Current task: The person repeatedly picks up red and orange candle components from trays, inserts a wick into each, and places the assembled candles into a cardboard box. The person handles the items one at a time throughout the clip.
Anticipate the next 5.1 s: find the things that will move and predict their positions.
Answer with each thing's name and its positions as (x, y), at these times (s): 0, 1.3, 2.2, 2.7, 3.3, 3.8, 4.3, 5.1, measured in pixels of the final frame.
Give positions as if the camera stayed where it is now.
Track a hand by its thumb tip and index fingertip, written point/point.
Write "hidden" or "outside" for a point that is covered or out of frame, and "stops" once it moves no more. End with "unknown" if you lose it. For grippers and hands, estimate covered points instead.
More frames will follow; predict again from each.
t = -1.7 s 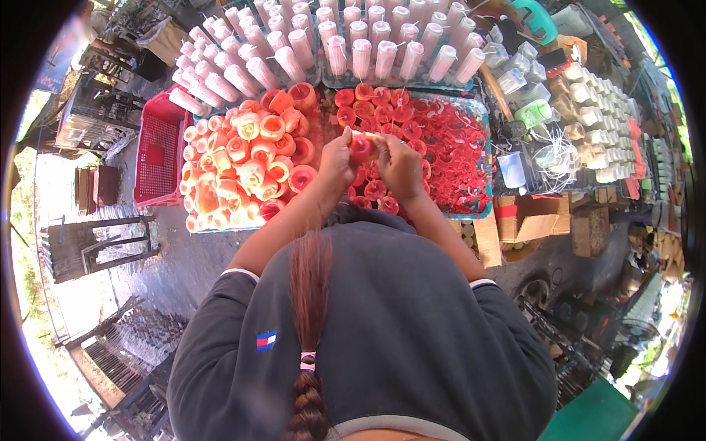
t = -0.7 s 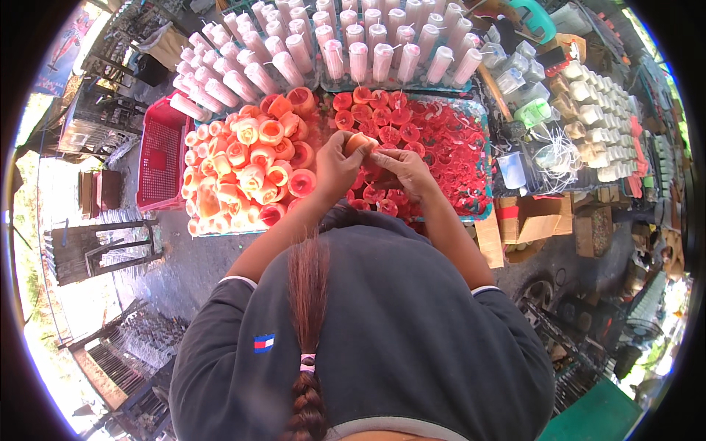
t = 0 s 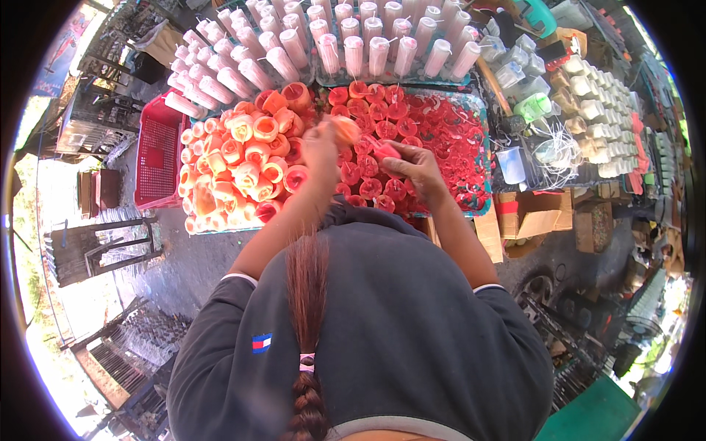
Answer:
orange silicone mold: (343, 130) (336, 147) stops
orange silicone mold: hidden (415, 187) (382, 147) (374, 145) (372, 137) (369, 128) (354, 128) (360, 132)
red rose candle: hidden (415, 185) (382, 145) (377, 141) (372, 133) (370, 138) (352, 146) (375, 155)
left hand: (320, 115)/(324, 124) (379, 172)/(377, 141) (391, 157)/(384, 143) (379, 154)/(369, 128) (369, 139)/(369, 131) (353, 128)/(365, 121) (331, 112)/(350, 117) (354, 124)/(354, 126)
right hand: (391, 160)/(389, 143) (409, 195)/(419, 182) (397, 155)/(391, 140) (399, 128)/(376, 128) (384, 130)/(371, 124) (382, 128)/(380, 119) (376, 130)/(370, 130) (366, 160)/(360, 151)

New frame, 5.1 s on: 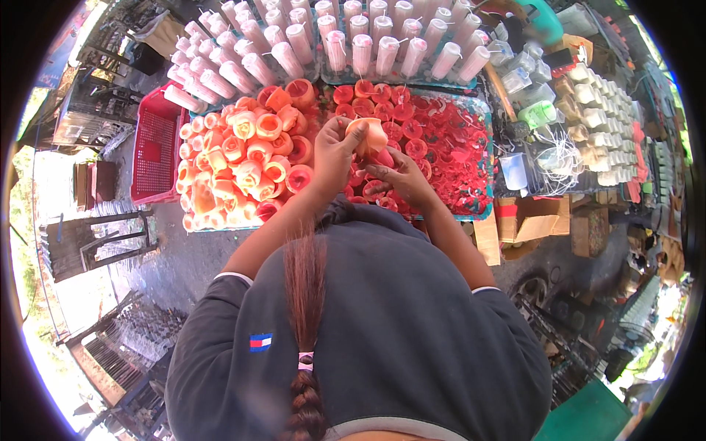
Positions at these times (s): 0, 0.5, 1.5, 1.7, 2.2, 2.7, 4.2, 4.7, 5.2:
orange silicone mold: (343, 149) (343, 149) (342, 149) (341, 148) (326, 141) stops
orange silicone mold: (367, 135) (309, 100) (328, 133) (327, 132) (319, 120) stops
red rose candle: (381, 158) (387, 174) hidden hidden hidden hidden hidden hidden hidden
orange silicone mold: hidden (420, 169) (420, 169) (418, 169) (422, 167) (407, 158) (409, 142) (415, 160) (394, 141)
red rose candle: hidden (420, 167) (420, 167) (419, 167) (422, 165) (409, 154) (411, 137) (415, 156) (394, 130)
left hand: (362, 126)/(361, 128) (289, 91)/(307, 90) (340, 138)/(318, 117) (336, 135)/(317, 115) (379, 185)/(382, 153) (390, 157)/(385, 147) (393, 148)/(389, 124) (402, 164)/(405, 134) (371, 124)/(377, 125)
right hand: (372, 163)/(365, 153) (380, 180)/(379, 164) (412, 179)/(425, 155) (410, 179)/(428, 156) (412, 173)/(425, 157) (397, 166)/(411, 141) (406, 132)/(391, 121) (414, 131)/(389, 134) (403, 126)/(384, 123)

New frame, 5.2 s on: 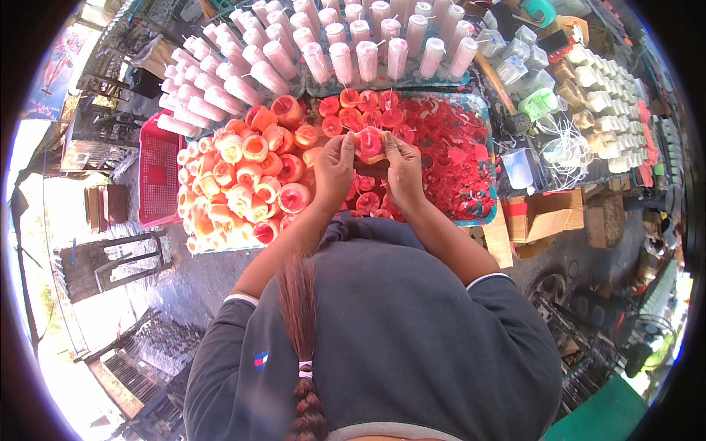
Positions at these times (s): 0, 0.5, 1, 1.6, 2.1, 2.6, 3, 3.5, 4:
orange silicone mold: (371, 154) (360, 154) (360, 146) (356, 160) (346, 161) (287, 127) hidden hidden hidden
red rose candle: (370, 142) (360, 144) (360, 164) (357, 177) (355, 189) (370, 197) (465, 138) hidden hidden
orange mold with red candle: (409, 155) (409, 155) (409, 155) (409, 155) (409, 155) (409, 155) (409, 155) (406, 154) (385, 154)
left hand: (353, 137)/(361, 136) (344, 136)/(353, 136) (338, 133)/(357, 134) (360, 149)/(354, 154) (336, 127)/(339, 141) (261, 112)/(275, 121) (319, 157)/(302, 158) (342, 165)/(327, 139) (373, 148)/(373, 146)
right hand: (387, 135)/(368, 133) (370, 146)/(365, 134) (376, 141)/(369, 144) (357, 172)/(354, 184) (348, 203)/(348, 192) (367, 199)/(365, 198) (466, 146)/(480, 130) (399, 160)/(416, 143) (381, 168)/(388, 137)

